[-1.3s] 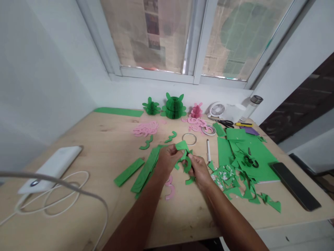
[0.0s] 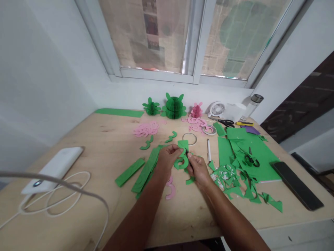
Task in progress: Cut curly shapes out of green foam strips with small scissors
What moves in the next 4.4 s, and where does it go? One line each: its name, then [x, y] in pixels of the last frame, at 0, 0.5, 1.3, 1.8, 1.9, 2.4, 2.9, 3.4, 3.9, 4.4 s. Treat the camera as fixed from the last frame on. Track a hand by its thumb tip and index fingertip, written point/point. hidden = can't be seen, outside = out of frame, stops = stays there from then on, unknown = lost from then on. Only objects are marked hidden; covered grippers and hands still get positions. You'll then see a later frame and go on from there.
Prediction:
right hand: [188, 153]/[191, 167] [188, 153]/[189, 167] [187, 153]/[189, 167] [187, 153]/[187, 166] [187, 154]/[188, 167] [187, 154]/[186, 165] [187, 153]/[186, 166] [187, 153]/[185, 165] [188, 153]/[190, 167] [187, 153]/[187, 166]

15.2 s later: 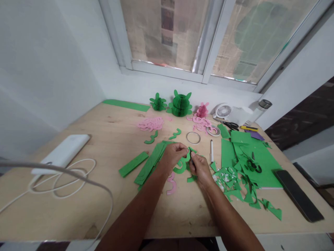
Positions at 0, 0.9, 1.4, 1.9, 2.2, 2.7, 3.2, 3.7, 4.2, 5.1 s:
small scissors: [191, 157] [191, 157] [194, 154] [195, 154] [196, 154] [203, 151] [201, 160] [228, 172] [231, 179] [229, 180]
left hand: [190, 150]/[188, 154] [188, 152]/[188, 154] [189, 150]/[188, 153] [189, 147]/[186, 148] [190, 153]/[185, 150] [168, 166]/[170, 159] [175, 194]/[178, 183] [203, 196]/[202, 181] [190, 178]/[189, 168] [186, 159]/[191, 153]
right hand: [192, 152]/[194, 167] [191, 152]/[194, 167] [195, 149]/[191, 160] [186, 156]/[189, 160] [187, 158]/[190, 161] [197, 151]/[196, 154] [196, 162]/[199, 168] [222, 173]/[217, 173] [225, 180]/[220, 179] [223, 179]/[219, 183]

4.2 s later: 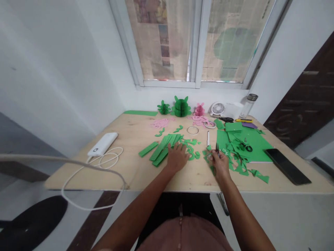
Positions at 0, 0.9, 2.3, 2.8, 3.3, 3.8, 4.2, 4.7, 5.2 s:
small scissors: [218, 150] [216, 151] [228, 150] [229, 150] [221, 150] [202, 141] [194, 155] [214, 158] [199, 155]
left hand: [188, 154]/[187, 148] [185, 144]/[190, 140] unknown
right hand: [212, 149]/[211, 152] [211, 150]/[210, 155] [223, 148]/[220, 151] [222, 149]/[220, 151] [216, 149]/[213, 151] [201, 144]/[200, 143] [197, 156]/[196, 155] [216, 160]/[212, 156] [203, 156]/[200, 155]

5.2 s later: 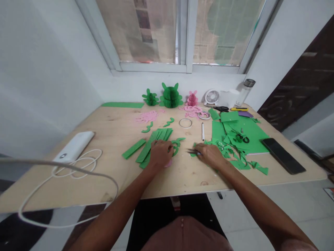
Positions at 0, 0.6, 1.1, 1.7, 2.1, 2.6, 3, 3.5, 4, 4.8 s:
small scissors: [194, 152] [193, 143] [215, 136] [201, 149] [216, 149] [211, 144] [208, 142] [188, 136] [188, 137] [185, 135]
green foam strip: [149, 156] [149, 156] [149, 156] [149, 156] [149, 156] [149, 156] [149, 156] [149, 156] [149, 151] [163, 137]
left hand: [172, 148]/[172, 151] [171, 149]/[173, 150] [188, 152]/[191, 152] [181, 166]/[183, 159] [177, 165]/[181, 158] [176, 172]/[181, 163] [152, 153]/[153, 152] [151, 155]/[152, 157] [151, 157]/[148, 158] [171, 141]/[167, 139]
right hand: [198, 153]/[195, 151] [189, 145]/[186, 147] [208, 135]/[205, 138] [195, 142]/[190, 146] [216, 140]/[214, 138] [207, 136]/[207, 137] [205, 134]/[202, 133] [184, 129]/[183, 131] [183, 131]/[181, 133] [176, 134]/[178, 136]

